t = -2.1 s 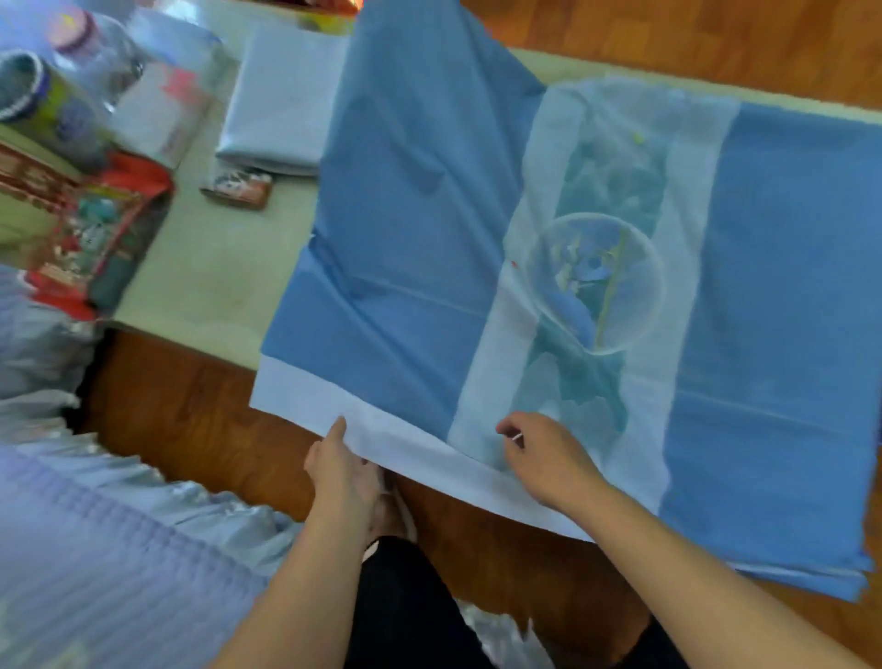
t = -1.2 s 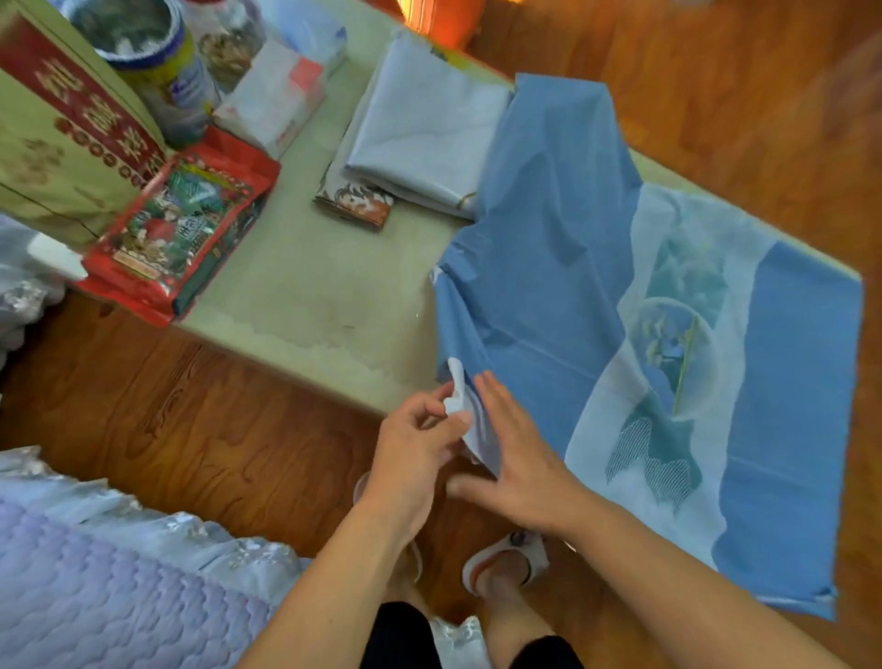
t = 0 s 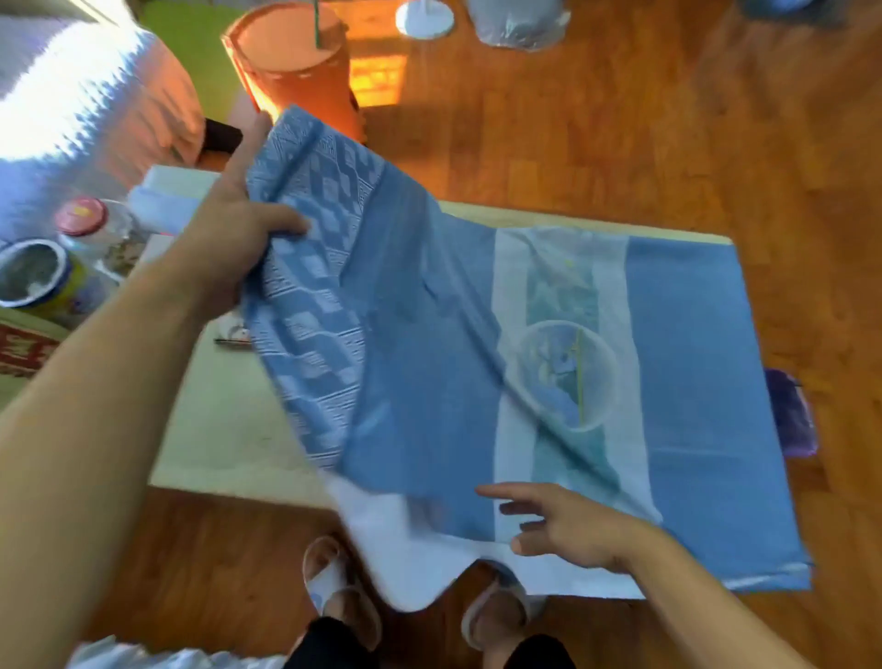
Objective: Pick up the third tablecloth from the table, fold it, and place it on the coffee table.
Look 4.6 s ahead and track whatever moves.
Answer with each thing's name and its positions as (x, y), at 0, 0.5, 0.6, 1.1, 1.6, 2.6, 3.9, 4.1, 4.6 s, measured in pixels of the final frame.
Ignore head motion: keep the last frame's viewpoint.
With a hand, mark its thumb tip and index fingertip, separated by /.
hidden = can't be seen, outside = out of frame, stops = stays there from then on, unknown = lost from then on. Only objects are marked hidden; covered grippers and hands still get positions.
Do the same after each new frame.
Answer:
blue patterned tablecloth: (524, 372) (428, 375) (416, 376) (389, 378) (367, 393) (364, 401) (346, 386) (441, 373) (534, 371)
left hand: (304, 227)/(289, 139) (184, 441)/(169, 416) (182, 469)/(166, 455) (184, 494)/(178, 496) (151, 534)/(166, 524) (135, 532)/(151, 521) (192, 392)/(200, 401) (215, 339)/(244, 371) (449, 323)/(452, 312)
right hand: (512, 543)/(477, 493) (331, 510)/(352, 477) (327, 509)/(344, 485) (320, 491)/(321, 508) (258, 491)/(249, 499) (257, 551)/(259, 554) (298, 414)/(282, 415) (432, 424)/(429, 427) (517, 483)/(516, 481)

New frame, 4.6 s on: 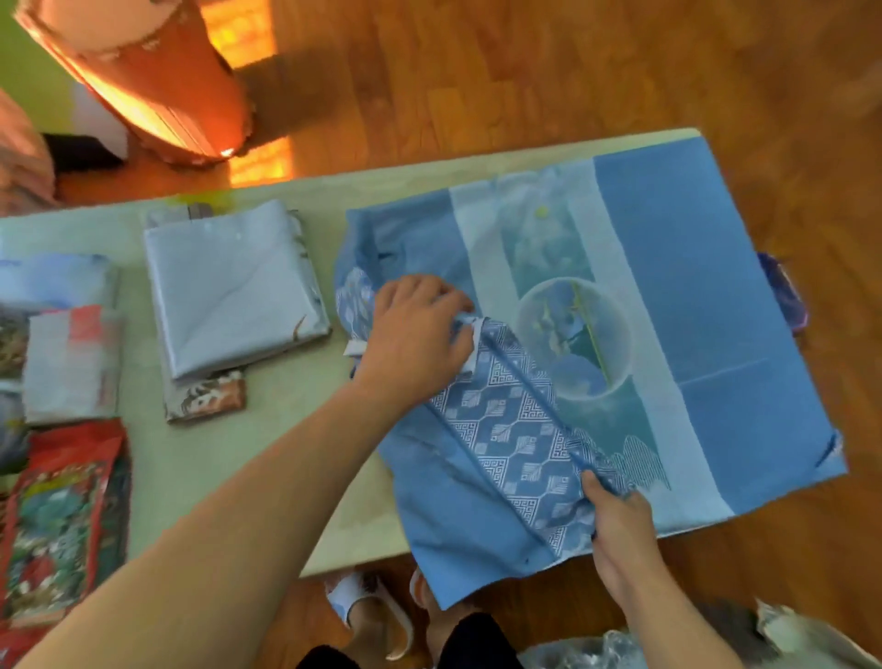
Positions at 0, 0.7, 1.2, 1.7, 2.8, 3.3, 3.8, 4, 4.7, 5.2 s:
blue patterned tablecloth: (572, 352) (581, 349) (578, 353) (587, 355) (430, 357) (360, 367) (393, 374) (383, 373) (382, 345) (375, 346)
left hand: (465, 328)/(461, 312) (422, 353)/(407, 311) (430, 348)/(418, 324) (401, 242)/(397, 244) (29, 142)/(58, 128) (20, 150)/(12, 145) (135, 341)/(143, 341) (137, 306)/(139, 300) (138, 198)/(141, 193) (153, 340)/(148, 316)
right hand: (581, 473)/(578, 469) (628, 502)/(634, 496) (611, 497)/(618, 491) (609, 510)/(613, 511) (324, 638)/(344, 632) outside/(128, 643) (265, 492)/(274, 463) (253, 436)/(271, 401) (248, 331)/(246, 311) (305, 375)/(304, 355)

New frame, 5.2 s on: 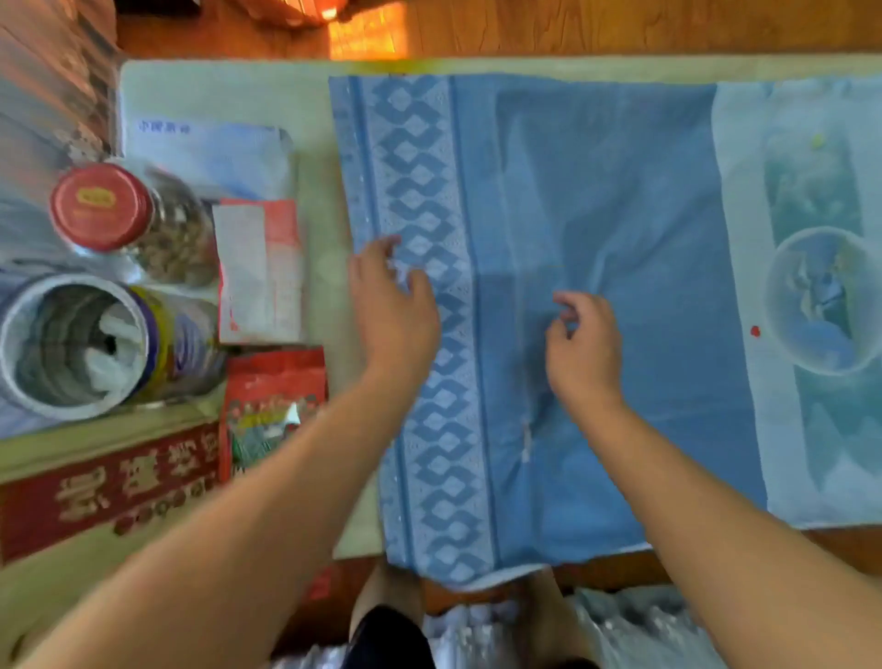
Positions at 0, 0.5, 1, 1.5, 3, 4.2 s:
blue patterned tablecloth: (689, 310) (691, 345) (694, 360) (699, 354) (763, 332) outside
left hand: (410, 271)/(404, 239) (438, 564)/(424, 549) (424, 627)/(423, 623) (416, 622)/(422, 617) (701, 562)/(688, 552) (861, 559)/(845, 544)
right hand: (560, 331)/(553, 306) (633, 567)/(623, 570) (652, 558)/(632, 554) (641, 555)/(640, 547) outside outside

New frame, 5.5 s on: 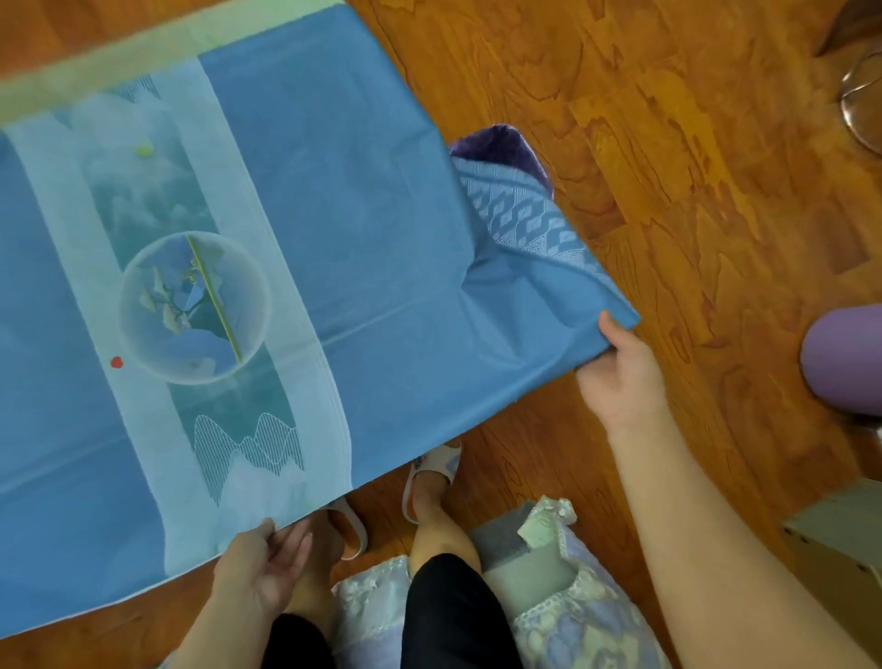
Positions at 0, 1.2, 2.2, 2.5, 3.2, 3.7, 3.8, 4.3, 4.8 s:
blue patterned tablecloth: (227, 303) (229, 314) (130, 340) outside outside outside outside outside outside
left hand: (274, 526)/(280, 515) (281, 526)/(285, 514) (173, 392)/(193, 382) outside outside outside outside outside outside
right hand: (589, 320)/(579, 305) (617, 346)/(602, 337) (522, 187)/(506, 234) outside outside outside outside outside outside

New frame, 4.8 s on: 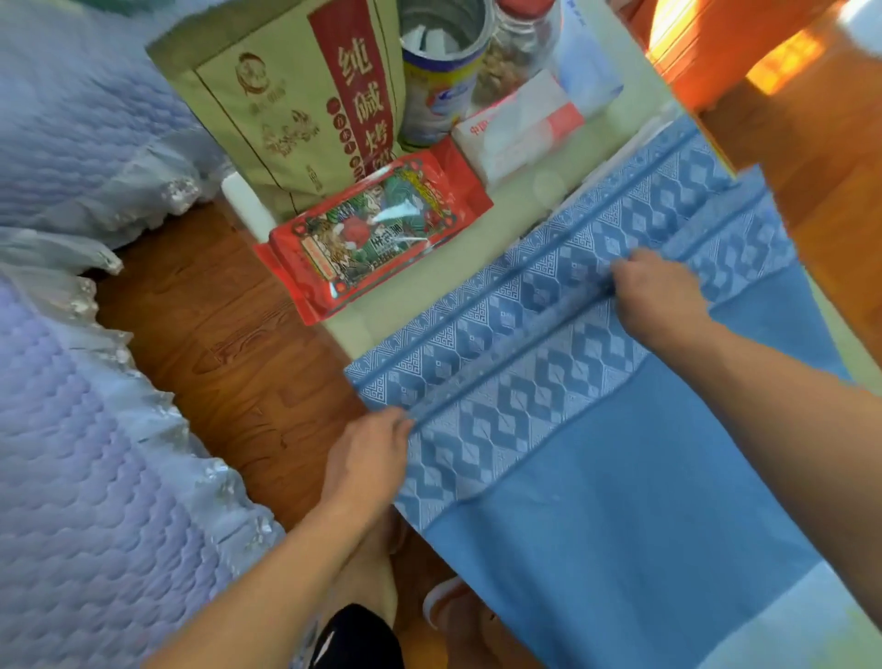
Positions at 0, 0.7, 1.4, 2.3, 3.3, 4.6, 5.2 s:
blue patterned tablecloth: (620, 428) (590, 396) (581, 401) (561, 403) (594, 404) (729, 530) (711, 502)
left hand: (403, 413)/(405, 436) (346, 378)/(336, 361) (336, 414)/(330, 394) (339, 419)/(345, 429) (344, 391)/(339, 372) (426, 437)/(415, 405) (416, 391)/(408, 355)
right hand: (635, 286)/(627, 285) (586, 258)/(589, 245) (385, 403)/(373, 384) (377, 384)/(377, 366) (458, 346)/(457, 314) outside outside

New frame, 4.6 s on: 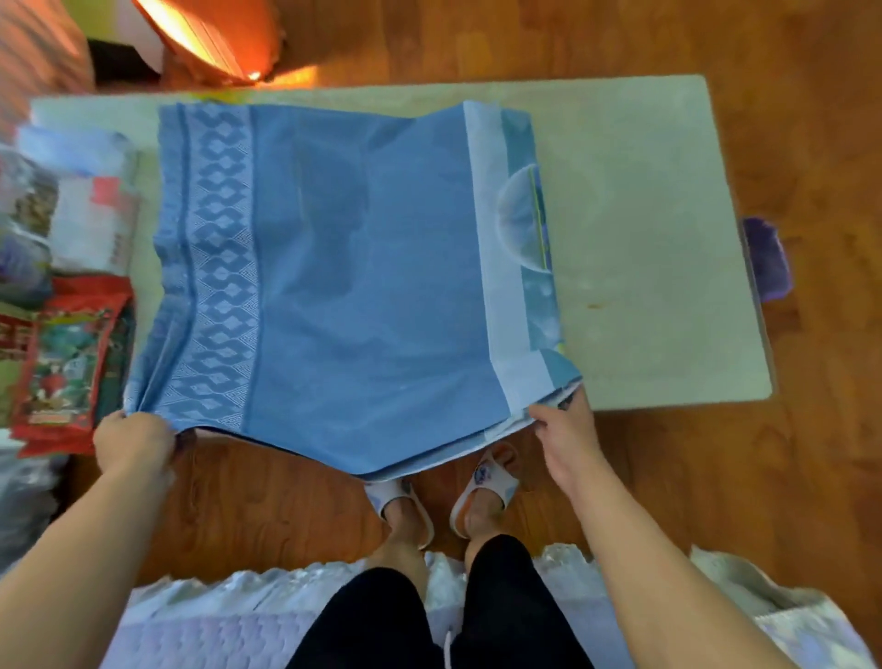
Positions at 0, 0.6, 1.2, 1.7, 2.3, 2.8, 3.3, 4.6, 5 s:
blue patterned tablecloth: (365, 283) (356, 279) (365, 311) (349, 93) hidden (536, 220) (535, 262) (447, 269) (449, 267)
left hand: (151, 429)/(149, 421) (151, 414)/(146, 401) (113, 465)/(117, 450) outside unknown
right hand: (527, 409)/(550, 366) (575, 376)/(571, 367) (710, 406)/(709, 406) outside unknown

